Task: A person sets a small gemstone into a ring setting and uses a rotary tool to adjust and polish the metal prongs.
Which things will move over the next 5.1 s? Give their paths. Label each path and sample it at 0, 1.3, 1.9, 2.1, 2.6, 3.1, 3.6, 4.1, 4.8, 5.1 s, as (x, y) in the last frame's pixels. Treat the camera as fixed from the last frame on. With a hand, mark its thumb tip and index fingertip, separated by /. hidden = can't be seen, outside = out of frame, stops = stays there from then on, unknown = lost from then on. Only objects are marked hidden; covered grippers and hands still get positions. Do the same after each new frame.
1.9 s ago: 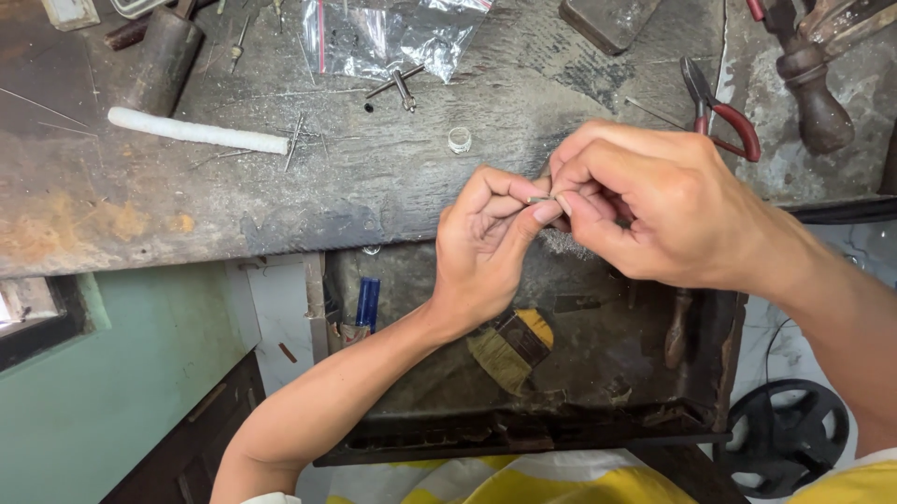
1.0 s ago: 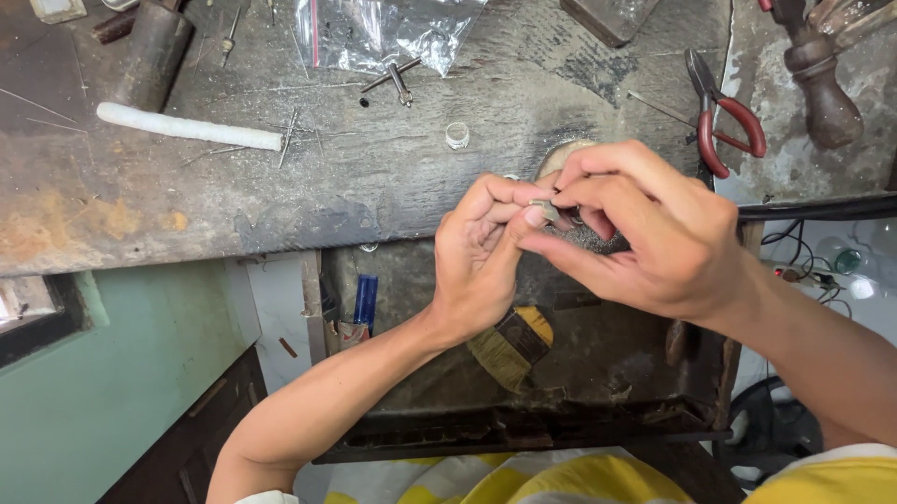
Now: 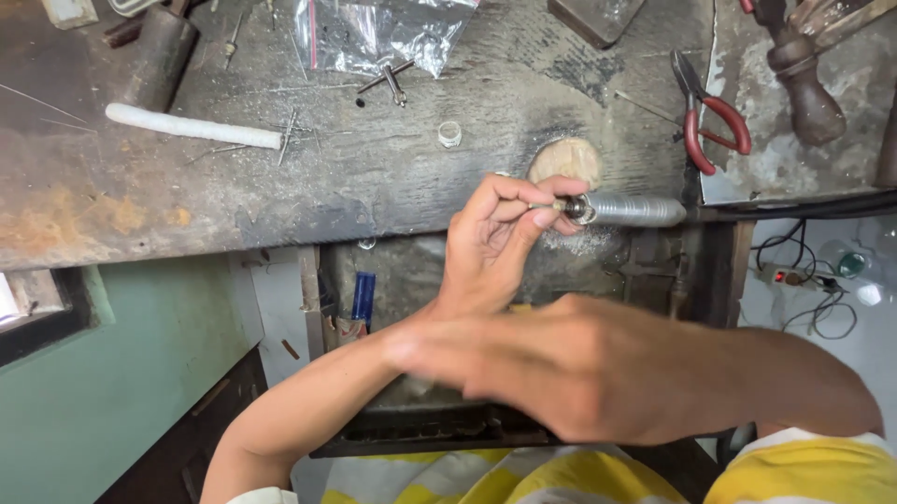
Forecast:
silver ring with blue stone: hidden (539, 158) (554, 136) (570, 121) (605, 102) stops
metal rotary tool handpiece: (617, 210) (676, 159) (690, 134) (686, 145) (687, 141) (676, 137) (671, 137) (667, 143) stops
left hand: (547, 214)/(541, 208) (531, 166)/(538, 119) (557, 158)/(558, 120) (572, 138)/(579, 102) (602, 117)/(615, 88) (602, 114)/(619, 85) (603, 114)/(618, 84) (602, 115)/(618, 88) stops
right hand: (478, 369)/(408, 348) (676, 162)/(687, 141) (683, 142)/(698, 120) (684, 146)/(692, 129) (682, 144)/(688, 120) (670, 142)/(679, 119) (664, 143)/(674, 117) (662, 148)/(672, 121) stops

